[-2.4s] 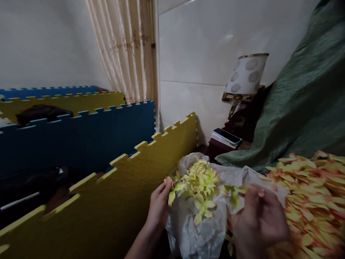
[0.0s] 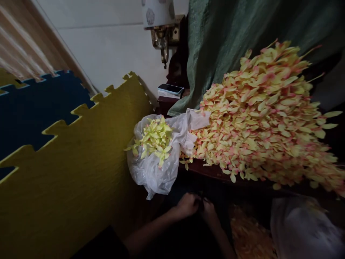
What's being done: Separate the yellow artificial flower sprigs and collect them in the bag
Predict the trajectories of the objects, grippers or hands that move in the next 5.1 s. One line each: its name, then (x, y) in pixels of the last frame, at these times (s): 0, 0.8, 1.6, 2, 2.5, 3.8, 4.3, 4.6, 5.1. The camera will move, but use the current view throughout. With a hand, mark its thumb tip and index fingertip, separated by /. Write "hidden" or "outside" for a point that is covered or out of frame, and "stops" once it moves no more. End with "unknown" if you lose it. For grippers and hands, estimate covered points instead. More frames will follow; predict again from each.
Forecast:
yellow artificial flower sprig: hidden (206, 203) (228, 220) (205, 217) (200, 217) (177, 203) (168, 197) stops
left hand: (203, 205)/(205, 202) (205, 199)/(206, 194) (206, 208)/(203, 205) (211, 210)/(211, 212) (199, 205)/(206, 207) (177, 196)/(183, 189) (168, 193)/(169, 188) (168, 193)/(167, 188) (170, 193)/(170, 187)
right hand: (196, 198)/(197, 198) (210, 207)/(208, 205) (238, 224)/(238, 221) (218, 216)/(218, 211) (212, 217)/(214, 213) (180, 191)/(181, 187) (170, 193)/(171, 191) (169, 195)/(169, 193) (170, 193)/(171, 191)

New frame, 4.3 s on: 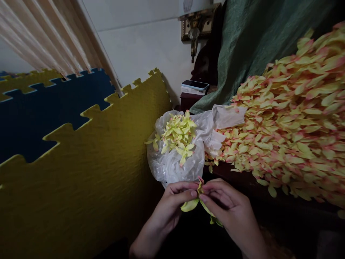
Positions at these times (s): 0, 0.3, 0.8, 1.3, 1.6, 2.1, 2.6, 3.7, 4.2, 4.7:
yellow artificial flower sprig: (198, 199) (196, 200) (198, 200) (198, 200) (198, 197) (201, 200) (202, 196) (177, 159) (163, 155) (151, 143)
left hand: (199, 194)/(198, 188) (198, 193)/(197, 188) (199, 193)/(199, 187) (200, 194)/(199, 188) (200, 193)/(198, 186) (202, 193)/(197, 184) (203, 182)/(201, 174) (179, 164)/(185, 156) (153, 152)/(155, 148) (146, 146)/(147, 144)
right hand: (200, 194)/(202, 192) (200, 196)/(199, 194) (200, 194)/(201, 192) (201, 193)/(202, 192) (200, 190)/(201, 187) (200, 189)/(203, 187) (206, 190)/(212, 192) (177, 161)/(180, 162) (172, 146)/(177, 147) (156, 145)/(165, 143)

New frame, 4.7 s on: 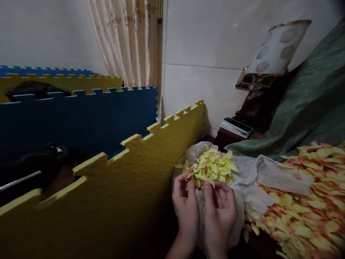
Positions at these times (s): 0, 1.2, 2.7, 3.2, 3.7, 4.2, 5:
yellow artificial flower sprig: hidden hidden (264, 246) outside outside outside outside
left hand: (191, 178)/(191, 175) (192, 168)/(191, 171) (266, 234)/(262, 227) (283, 256)/(272, 242) outside/(276, 251) outside/(275, 253) outside/(270, 249)
right hand: (207, 184)/(213, 184) (248, 190)/(250, 188) (275, 250)/(270, 240) outside/(274, 247) outside/(273, 252) outside/(279, 256) outside

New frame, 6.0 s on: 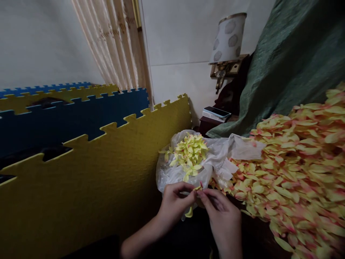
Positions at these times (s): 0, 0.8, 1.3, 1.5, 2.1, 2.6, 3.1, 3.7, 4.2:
yellow artificial flower sprig: (194, 199) (192, 187) (182, 162) (160, 150) (175, 144) hidden hidden hidden hidden
yellow artificial flower sprig: hidden hidden hidden hidden hidden (174, 157) (177, 156) (181, 162) (185, 164)
left hand: (200, 191)/(199, 193) (185, 181)/(185, 185) (167, 154)/(167, 158) (157, 147)/(156, 149) (177, 145)/(178, 144) (177, 153)/(178, 154) (179, 152)/(181, 155) (186, 156)/(188, 154) (188, 160)/(189, 158)
right hand: (200, 192)/(201, 192) (210, 183)/(211, 185) (206, 168)/(210, 172) (218, 154)/(225, 159) (175, 149)/(176, 148) (203, 139)/(207, 140) (203, 133)/(201, 135) (183, 155)/(187, 156) (184, 157)/(188, 160)

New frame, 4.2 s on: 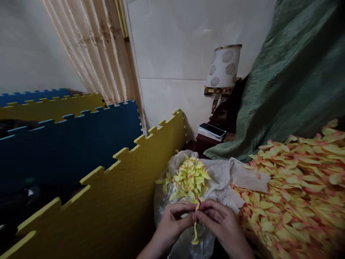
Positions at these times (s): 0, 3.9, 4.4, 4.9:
yellow artificial flower sprig: hidden hidden (221, 218) (216, 225)
left hand: (200, 217)/(198, 209) (204, 158)/(204, 157) (231, 234)/(226, 214) (222, 227)/(220, 221)

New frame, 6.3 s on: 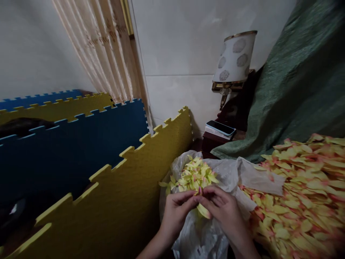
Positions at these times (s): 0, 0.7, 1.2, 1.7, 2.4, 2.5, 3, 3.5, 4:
yellow artificial flower sprig: (202, 204) (204, 209) (205, 210) (205, 208) (203, 211) (203, 211) (197, 199) (165, 177) (188, 183)
left hand: (201, 198)/(202, 194) (203, 206)/(205, 201) (205, 209)/(206, 203) (208, 206)/(208, 201) (206, 208)/(205, 200) (207, 209)/(206, 200) (189, 192)/(192, 197) (162, 175)/(165, 180) (186, 180)/(187, 179)
right hand: (196, 197)/(200, 194) (201, 206)/(202, 206) (205, 206)/(204, 205) (207, 211)/(208, 204) (210, 208)/(205, 206) (210, 209)/(206, 207) (209, 202)/(206, 199) (219, 188)/(220, 188) (206, 183)/(205, 180)

